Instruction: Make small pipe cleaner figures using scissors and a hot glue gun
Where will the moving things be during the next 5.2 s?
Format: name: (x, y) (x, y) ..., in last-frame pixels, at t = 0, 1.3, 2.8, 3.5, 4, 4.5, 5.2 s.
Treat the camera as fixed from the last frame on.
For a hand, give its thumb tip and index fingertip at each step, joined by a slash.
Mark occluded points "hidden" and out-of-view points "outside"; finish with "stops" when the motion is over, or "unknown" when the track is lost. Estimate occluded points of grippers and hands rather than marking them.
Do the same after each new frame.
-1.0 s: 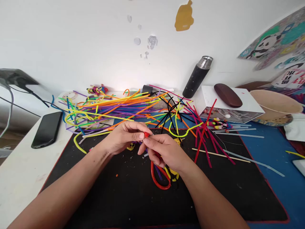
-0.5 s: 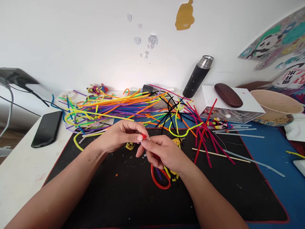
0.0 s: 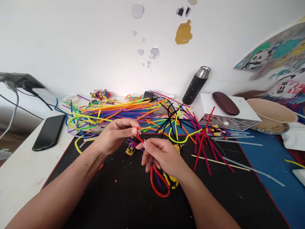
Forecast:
red pipe cleaner: (140, 138) (141, 146) (143, 144) (144, 138) (146, 138) (146, 138) (148, 137)
left hand: (139, 129)/(138, 132) (148, 140)/(148, 135) (146, 142)/(142, 145) (146, 134)/(143, 138) (145, 138)/(142, 142) (140, 140)/(139, 143) (149, 138)/(144, 142)
right hand: (142, 141)/(136, 151) (147, 137)/(147, 143) (147, 138)/(147, 142) (144, 139)/(145, 144) (144, 146)/(145, 149) (150, 141)/(150, 146) (148, 136)/(147, 145)

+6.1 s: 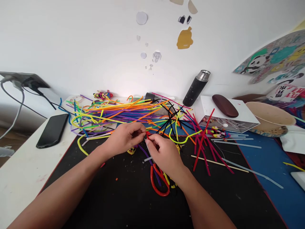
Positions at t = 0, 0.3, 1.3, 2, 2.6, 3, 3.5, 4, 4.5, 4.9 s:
red pipe cleaner: (148, 135) (148, 136) (150, 135) (147, 137) (146, 142) (146, 144) (145, 139) (143, 141) (145, 146) (145, 140)
left hand: (144, 134)/(144, 136) (140, 138)/(141, 140) (150, 134)/(145, 138) (144, 136)/(143, 140) (143, 142)/(143, 145) (144, 144)/(144, 148) (144, 135)/(142, 138) (140, 138)/(140, 141) (144, 144)/(144, 148) (141, 139)/(140, 142)
right hand: (148, 141)/(147, 145) (151, 139)/(148, 142) (149, 135)/(149, 147) (145, 144)/(148, 151) (147, 141)/(147, 146) (147, 139)/(150, 150) (139, 146)/(144, 160) (145, 147)/(148, 155) (148, 140)/(149, 150) (145, 142)/(143, 147)

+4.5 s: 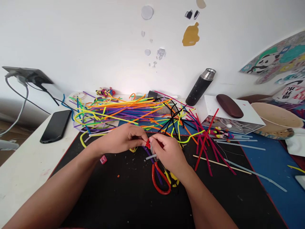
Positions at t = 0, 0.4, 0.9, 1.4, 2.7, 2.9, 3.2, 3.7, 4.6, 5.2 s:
red pipe cleaner: (148, 144) (147, 138) (150, 136) (160, 129) (152, 131) (152, 133) (152, 132) (151, 133) (150, 132) (147, 135)
left hand: (146, 142)/(147, 146) (144, 137)/(143, 140) (149, 135)/(147, 138) (154, 134)/(154, 135) (154, 130)/(148, 134) (152, 134)/(147, 137) (155, 138)/(152, 136) (152, 133)/(147, 136) (150, 131)/(146, 134) (147, 135)/(144, 138)
right hand: (151, 139)/(151, 149) (148, 140)/(145, 146) (150, 136)/(150, 145) (156, 132)/(155, 140) (151, 135)/(149, 142) (152, 134)/(150, 139) (154, 134)/(152, 141) (154, 133)/(152, 139) (149, 137)/(146, 146) (147, 140)/(144, 149)

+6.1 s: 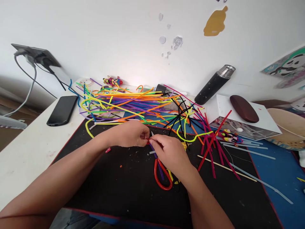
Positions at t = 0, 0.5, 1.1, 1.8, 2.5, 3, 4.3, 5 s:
red pipe cleaner: (149, 139) (153, 133) (156, 127) (157, 129) (161, 123) (164, 126) (157, 133) (158, 136)
left hand: (145, 141)/(141, 142) (149, 135)/(146, 136) (156, 126)/(151, 127) (158, 129)/(154, 130) (162, 122)/(154, 127) (166, 130)/(156, 132) (157, 135)/(155, 137) (157, 138)/(157, 141)
right hand: (152, 140)/(148, 143) (157, 134)/(152, 136) (160, 130)/(155, 134) (159, 132)/(151, 137) (164, 127)/(158, 133) (165, 127)/(163, 133) (154, 136)/(155, 142) (151, 138)/(153, 142)

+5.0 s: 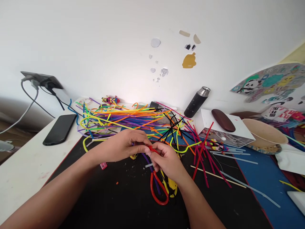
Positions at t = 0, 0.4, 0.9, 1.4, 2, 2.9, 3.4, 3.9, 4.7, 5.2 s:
red pipe cleaner: (152, 148) (137, 123) (135, 123) (135, 124) (136, 126) (141, 129) (142, 130) (141, 131) (143, 133) (145, 139)
scissors with red and yellow handles: (157, 177) (157, 177) (157, 177) (154, 176) (159, 173) (159, 191) (158, 184) (151, 182) (148, 179) (148, 174)
yellow hot glue gun: (171, 181) (171, 181) (171, 181) (158, 168) stops
left hand: (151, 149)/(152, 153) (140, 124)/(137, 127) (138, 123)/(136, 125) (138, 126)/(136, 127) (139, 129)/(137, 131) (142, 130)/(142, 131) (143, 132)/(142, 131) (142, 132)/(141, 130) (144, 139)/(141, 136) (149, 145)/(144, 143)
right hand: (146, 150)/(148, 154) (149, 148)/(151, 153) (156, 134)/(161, 147) (154, 177)/(155, 177) (163, 180)/(164, 174) (161, 192)/(157, 185) (157, 199)/(155, 183) (174, 186)/(145, 172) (146, 178)/(144, 160) (145, 169)/(145, 156)

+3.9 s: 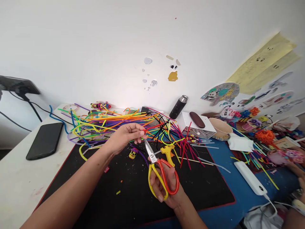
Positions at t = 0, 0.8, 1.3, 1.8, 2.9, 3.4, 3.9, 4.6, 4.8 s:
red pipe cleaner: (145, 132) (146, 134) (147, 138) (146, 140) (144, 134) (152, 138) (155, 138) (152, 143) (150, 145)
scissors with red and yellow handles: (157, 167) (155, 166) (154, 163) (153, 164) (146, 178) (149, 181) stops
left hand: (147, 133)/(143, 132) (149, 138)/(144, 136) (152, 142)/(146, 142) (148, 146)/(145, 144) (147, 132)/(142, 133) (154, 138)/(149, 137) (157, 140)/(151, 141) (145, 127)/(141, 132) (146, 127)/(143, 132)
right hand: (173, 166)/(150, 163) (154, 165)/(147, 155) (151, 160)/(146, 153) (151, 160)/(144, 155) (149, 184)/(144, 174) (156, 148)/(152, 149) (155, 141)/(154, 144) (153, 144)/(152, 149) (151, 146)/(150, 150)

